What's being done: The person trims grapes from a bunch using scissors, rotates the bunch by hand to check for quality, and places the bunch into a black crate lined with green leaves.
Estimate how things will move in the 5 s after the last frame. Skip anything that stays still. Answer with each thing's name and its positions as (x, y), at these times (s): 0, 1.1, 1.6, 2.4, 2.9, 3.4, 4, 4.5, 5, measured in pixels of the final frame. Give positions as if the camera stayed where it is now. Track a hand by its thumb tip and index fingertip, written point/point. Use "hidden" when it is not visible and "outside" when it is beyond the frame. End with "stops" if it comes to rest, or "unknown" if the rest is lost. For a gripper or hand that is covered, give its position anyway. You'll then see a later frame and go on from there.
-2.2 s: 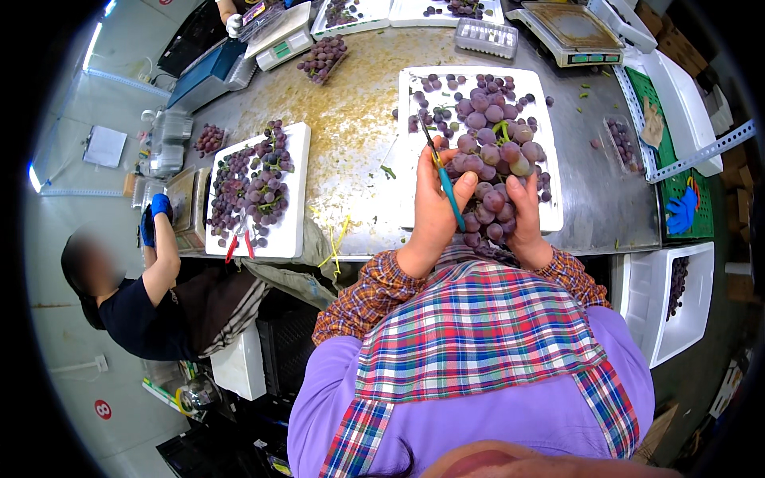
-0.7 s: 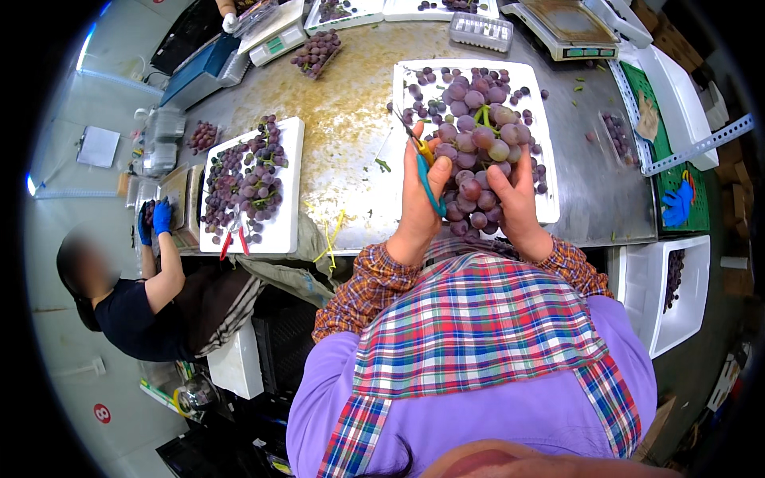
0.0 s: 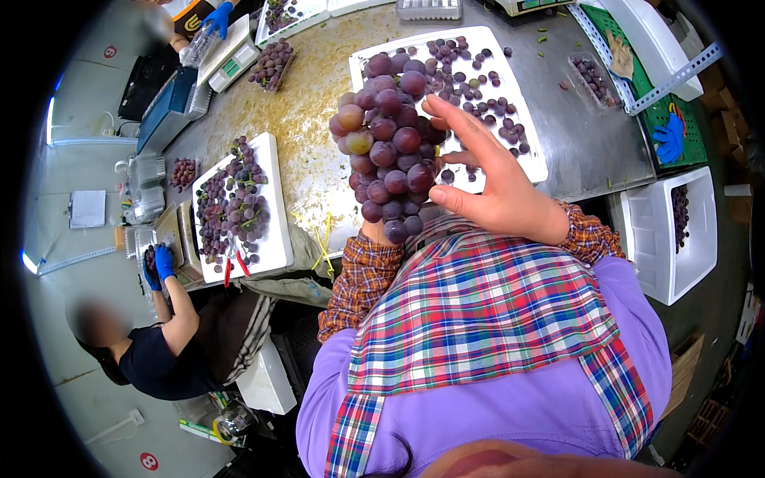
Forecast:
teal and yellow scissors: (438, 160) (418, 145) (415, 146) (416, 147) (419, 145) (406, 145) (391, 145) (395, 146) (337, 173)
purple and greenish grape bunch: (386, 143) (368, 168) (377, 169) (382, 169) (385, 167) (371, 151) (355, 175) (361, 172) (386, 152)
left hand: (355, 149)/(398, 120) (327, 161)/(373, 126) (328, 170)/(377, 132) (332, 168)/(380, 129) (333, 168)/(378, 129) (334, 137)/(363, 92) (330, 170)/(358, 130) (326, 167)/(354, 129) (357, 164)/(343, 127)
right hand: (436, 194)/(433, 102) (459, 167)/(448, 132) (450, 174)/(440, 155) (446, 178)/(434, 161) (449, 174)/(438, 158) (461, 164)/(449, 136) (439, 199)/(419, 174) (442, 194)/(424, 164) (404, 178)/(413, 99)

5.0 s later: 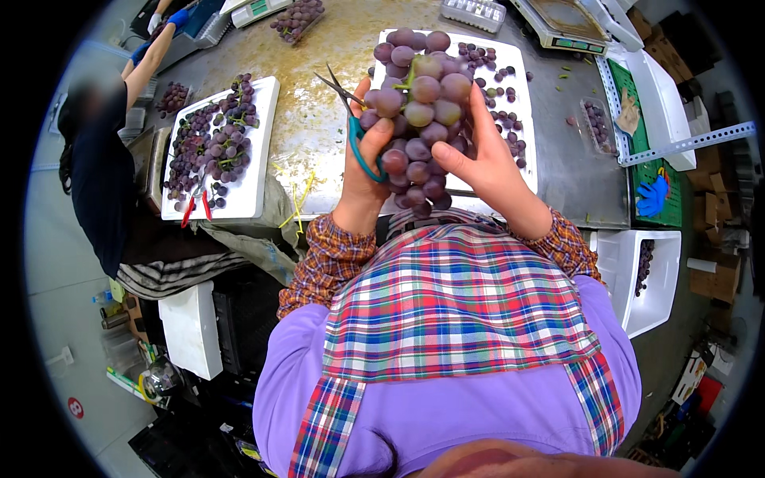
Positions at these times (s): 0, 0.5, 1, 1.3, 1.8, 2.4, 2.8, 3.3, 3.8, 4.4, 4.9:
teal and yellow scissors: (355, 125) (395, 130) (402, 141) (387, 144) (343, 178) (314, 243) (303, 246) (299, 250) (304, 249) (302, 263) (305, 266)
purple and greenish grape bunch: (417, 119) (448, 128) (469, 134) (471, 127) (441, 131) (323, 146) (315, 137) (333, 128) (291, 138) (267, 154) (269, 160)
left hand: (384, 121)/(375, 84) (433, 136)/(384, 94) (441, 156)/(402, 97) (422, 147)/(393, 103) (362, 174)/(346, 136) (331, 245)/(312, 217) (319, 251)/(300, 228) (318, 253)/(296, 226) (323, 256)/(301, 229) (321, 267)/(298, 241) (324, 268)/(300, 243)
right hand: (434, 148)/(460, 80) (493, 117)/(447, 103) (491, 121)/(451, 116) (487, 123)/(441, 119) (462, 109)/(399, 120) (341, 117)/(315, 137) (334, 110)/(305, 131) (352, 108)/(327, 122) (306, 118)/(286, 132) (271, 133)/(262, 146) (270, 142)/(267, 147)

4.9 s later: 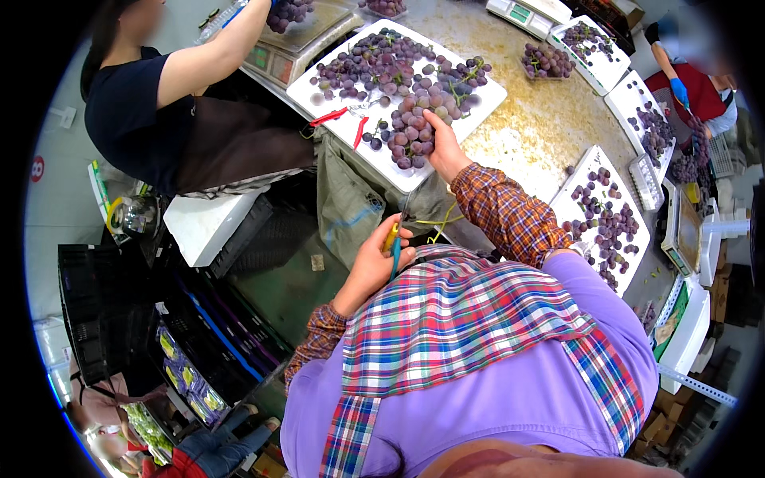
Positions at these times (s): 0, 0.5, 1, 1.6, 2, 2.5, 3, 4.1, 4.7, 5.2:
teal and yellow scissors: (394, 239) (393, 247) (393, 259) (424, 267) (475, 272) (532, 300) (547, 316) (523, 354) (519, 367) (520, 376)
purple and greenish grape bunch: (417, 125) (418, 127) (427, 136) (448, 143) stops
green grape leaf: hidden hidden hidden hidden hidden hidden hidden (500, 406) (470, 395) (482, 395)
left hand: (412, 254)/(400, 217) (411, 262)/(399, 225) (409, 274)/(401, 238) (437, 281)/(437, 250) (483, 284)/(482, 260) (537, 312)/(535, 300) (545, 329)/(543, 321) (518, 364)/(515, 353) (514, 376)/(510, 364) (515, 385)/(510, 373)
right hand: (427, 111)/(417, 109) (421, 115)/(413, 114) (443, 124)/(432, 120) (507, 186)/(498, 182) (526, 277)/(520, 274) (526, 327)/(529, 320) (487, 354)/(485, 352) (487, 386)/(493, 392) (467, 358)/(470, 358) (473, 399)/(471, 399)

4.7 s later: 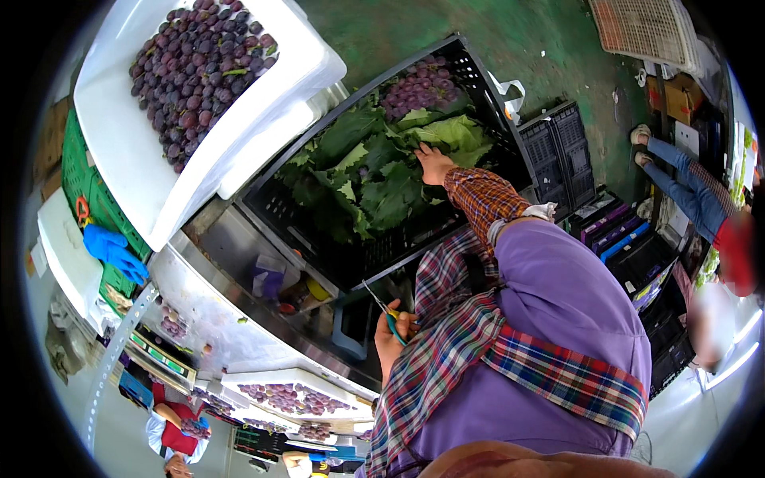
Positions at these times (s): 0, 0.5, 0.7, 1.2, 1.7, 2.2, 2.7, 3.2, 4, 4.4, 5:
teal and yellow scissors: (391, 318) (392, 307) (390, 309) (392, 310) (384, 310) (375, 326) (376, 358) (345, 415) (362, 457) (349, 457) (329, 458)
dark purple grape bunch: (421, 91) (421, 91) (421, 91) (417, 81) (417, 102) (393, 127) (360, 308) outside outside (321, 471) outside
green grape leaf: (454, 140) (438, 149) (438, 149) (438, 149) hidden hidden hidden hidden hidden hidden hidden
left hand: (402, 311)/(398, 303) (405, 301)/(401, 293) (405, 303)/(398, 293) (406, 304)/(399, 294) (397, 304)/(393, 293) (388, 321)/(380, 306) (384, 358)/(375, 338) (349, 419)/(328, 404) (349, 465)/(326, 457) (335, 459)/(314, 457) (327, 464)/(304, 449)
right hand: (424, 173)/(417, 153) (446, 92)/(447, 88) (443, 71)/(444, 75) (447, 61)/(448, 71) (437, 118)/(437, 110) (404, 130)/(415, 129) (401, 152)/(422, 142) (350, 467)/(351, 460) outside (277, 468)/(276, 458) (306, 476)/(296, 464)

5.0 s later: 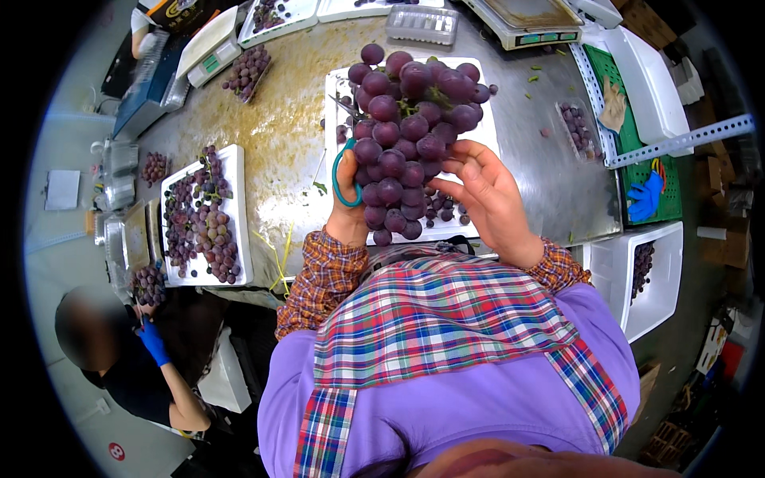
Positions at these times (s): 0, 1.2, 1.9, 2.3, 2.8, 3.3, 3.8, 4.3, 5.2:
teal and yellow scissors: (347, 155) (365, 186) (416, 173) (390, 185) (344, 217) (347, 248) (334, 257) (332, 267) (363, 165)
dark purple grape bunch: (406, 134) (422, 156) (451, 151) (449, 158) (458, 162) (476, 183) (461, 226) (448, 231) (433, 156)
left hand: (342, 147)/(388, 126) (376, 186)/(395, 139) (440, 177)/(408, 126) (406, 185)/(383, 139) (365, 230)/(349, 182) (365, 262)/(358, 219) (352, 278)/(350, 235) (343, 286)/(347, 246) (390, 163)/(359, 132)
right hand: (462, 168)/(448, 141) (469, 178)/(437, 146) (500, 153)/(448, 138) (498, 159)/(445, 145) (488, 158)/(446, 144) (485, 162)/(444, 147) (492, 258)/(478, 189) (475, 263)/(477, 223) (443, 177)/(440, 140)

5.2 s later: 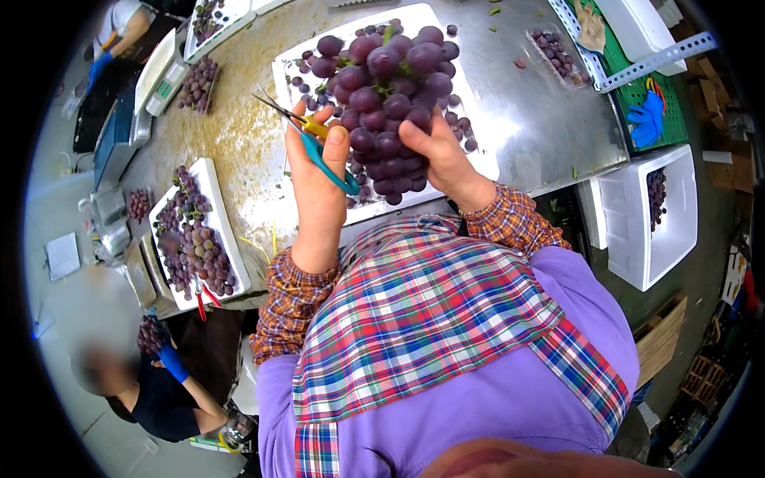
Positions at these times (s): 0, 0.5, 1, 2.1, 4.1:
teal and yellow scissors: (311, 137) (288, 160) (322, 157) (295, 178) (335, 126)
dark purple grape bunch: (386, 108) (342, 129) (386, 134) (396, 123) (393, 144)
left hand: (336, 128)/(302, 105) (291, 143)/(322, 112) (324, 141)/(353, 117) (274, 170)/(291, 149) (322, 138)/(313, 126)
right hand: (400, 127)/(394, 91) (372, 195)/(384, 84) (422, 106)/(371, 112) (439, 96)/(374, 101) (406, 123)/(371, 126)

